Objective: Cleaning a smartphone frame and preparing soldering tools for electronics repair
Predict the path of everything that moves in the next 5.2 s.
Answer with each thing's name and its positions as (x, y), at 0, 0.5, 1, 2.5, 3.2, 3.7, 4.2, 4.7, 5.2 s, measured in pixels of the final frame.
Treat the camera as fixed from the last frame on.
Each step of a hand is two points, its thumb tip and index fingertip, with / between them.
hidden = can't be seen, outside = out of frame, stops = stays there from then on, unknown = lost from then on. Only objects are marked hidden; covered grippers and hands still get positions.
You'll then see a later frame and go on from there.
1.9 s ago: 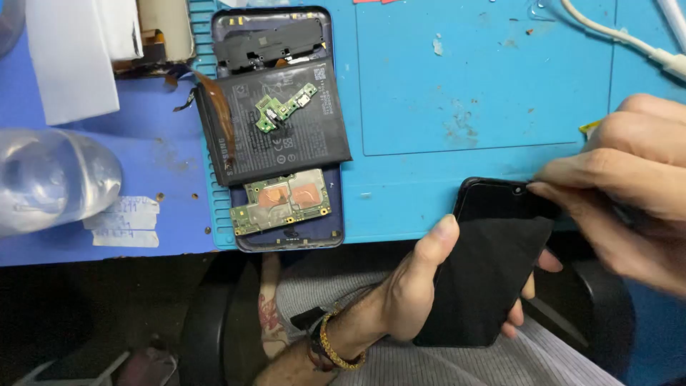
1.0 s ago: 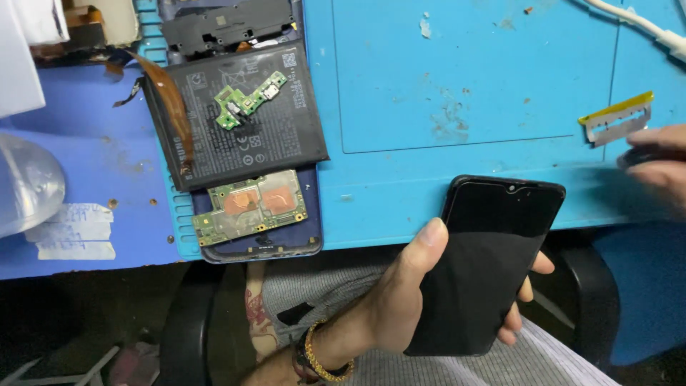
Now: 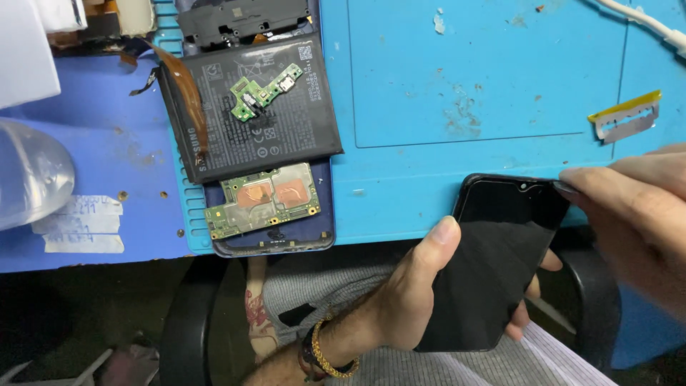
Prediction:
black smartphone screen and frame: (494, 264) (486, 263) (492, 263) (486, 264) (492, 276) (498, 279) (566, 162) (449, 162) (518, 112)
razor blade with yellow tape: (626, 117) (626, 117) (626, 117) (626, 117) (626, 117) (626, 117) (626, 117) (626, 117) (603, 122)
thin dark plastic pry sheet: (567, 189) (529, 187) (552, 187) (546, 184) (632, 122) (662, 172) outside hidden hidden
left hand: (455, 215)/(550, 262) (456, 222)/(539, 278) (458, 214)/(541, 274) (456, 218)/(536, 280) (438, 214)/(564, 264) (446, 216)/(569, 262) (302, 335)/(417, 162) (155, 325)/outside unknown
right hand: (581, 198)/(569, 170) (541, 188)/(539, 185) (558, 205)/(551, 182) (538, 213)/(543, 188) (629, 138)/(607, 148) (629, 166)/(624, 150) outside/(684, 111) outside (594, 133)/(604, 107)

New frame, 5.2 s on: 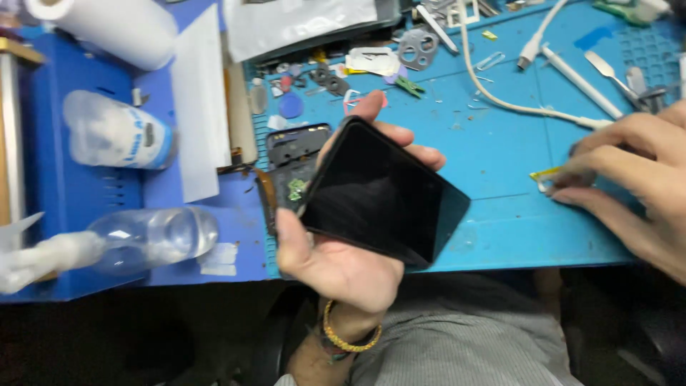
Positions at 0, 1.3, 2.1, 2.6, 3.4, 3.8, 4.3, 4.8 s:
black smartphone screen and frame: (384, 195) (390, 151) (396, 156) (395, 148) (398, 149) (402, 149) (407, 156) (396, 183)
razor blade with yellow tape: (553, 179) (461, 111) (480, 127) (489, 125) (486, 124) (487, 124) (475, 157) (531, 193)
left hand: (281, 213)/(377, 110) (301, 180)/(398, 100) (320, 188)/(418, 107) (318, 192)/(411, 101) (321, 183)/(417, 94) (323, 173)/(426, 95) (332, 201)/(421, 111) (296, 186)/(344, 111)
right hand: (552, 187)/(556, 167) (456, 101)/(456, 104) (468, 129)/(460, 112) (469, 126)/(477, 112) (466, 121)/(463, 105) (466, 118)/(458, 108) (463, 142)/(451, 140) (519, 187)/(521, 177)

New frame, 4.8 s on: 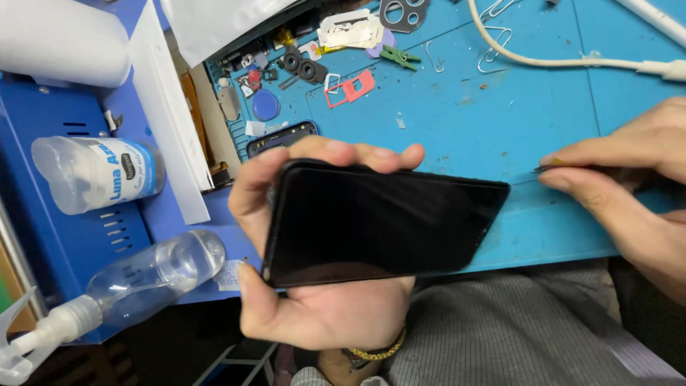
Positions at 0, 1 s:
black smartphone screen and frame: (384, 225) (394, 212)
razor blade with yellow tape: (570, 167) (510, 159)
left hand: (261, 253)/(306, 142) (270, 258)/(290, 151)
right hand: (554, 162)/(556, 148) (485, 156)/(495, 156)

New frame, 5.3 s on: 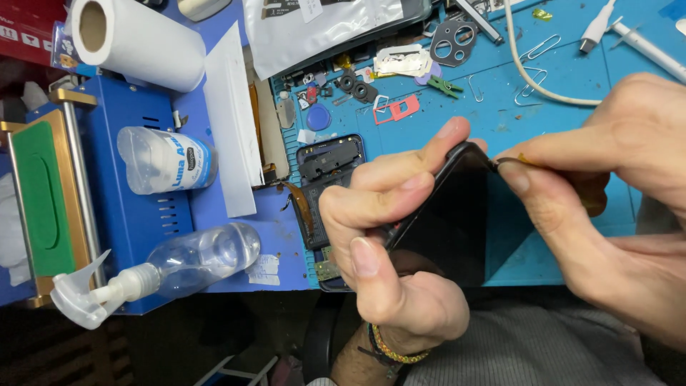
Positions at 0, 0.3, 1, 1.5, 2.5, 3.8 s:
black smartphone screen and frame: (450, 220) (441, 208) (442, 203) (434, 205) stops
razor blade with yellow tape: hidden (549, 188) (557, 209) (537, 209) (536, 194) (532, 180)
left hand: (366, 243)/(414, 198) (343, 232)/(390, 193) (336, 222)/(362, 169) (324, 219)/(357, 177) (330, 217)/(364, 173) (332, 213)/(368, 171)

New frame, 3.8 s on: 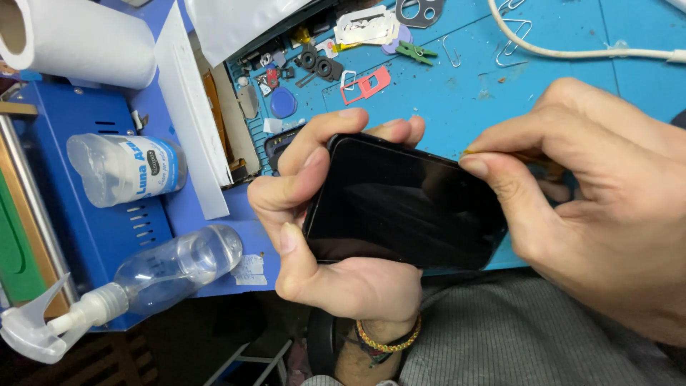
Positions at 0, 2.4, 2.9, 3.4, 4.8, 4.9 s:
black smartphone screen and frame: (405, 206) (415, 214) (429, 213) (435, 201) (402, 196) (402, 194)
razor blade with yellow tape: (520, 160) hidden hidden (533, 157) (549, 177) (546, 177)
left hand: (288, 225)/(324, 172) (324, 229)/(369, 191) (322, 247)/(366, 178) (326, 239)/(368, 175) (259, 219)/(322, 128) (260, 216)/(323, 124)

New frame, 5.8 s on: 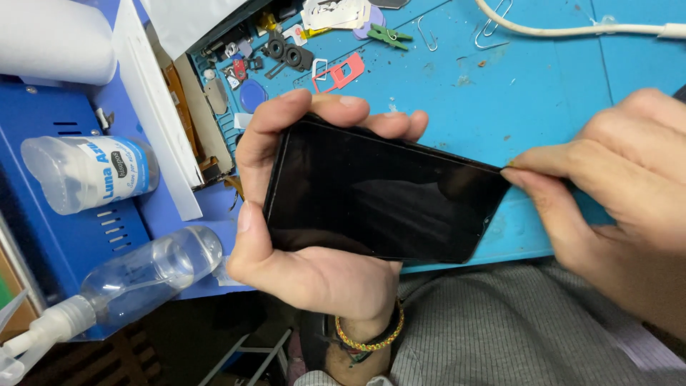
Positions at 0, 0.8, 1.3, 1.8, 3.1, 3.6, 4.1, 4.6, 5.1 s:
black smartphone screen and frame: (384, 193) (386, 194) (384, 206) (397, 206) (367, 249) (384, 235) (374, 247) (381, 220) (386, 219)
razor blade with yellow tape: (519, 167) hidden hidden (518, 156) (590, 112) (590, 100) hidden hidden hidden
thin dark plastic pry sheet: hidden hidden hidden hidden hidden outside (617, 108) (564, 137) (545, 145)
left hand: (252, 207)/(301, 105) (257, 205)/(317, 103) (262, 225)/(331, 112) (265, 229)/(321, 119) (238, 305)/(242, 217) (247, 290)/(300, 128) (237, 283)/(371, 99) (246, 256)/(362, 89) (249, 257)/(372, 93)

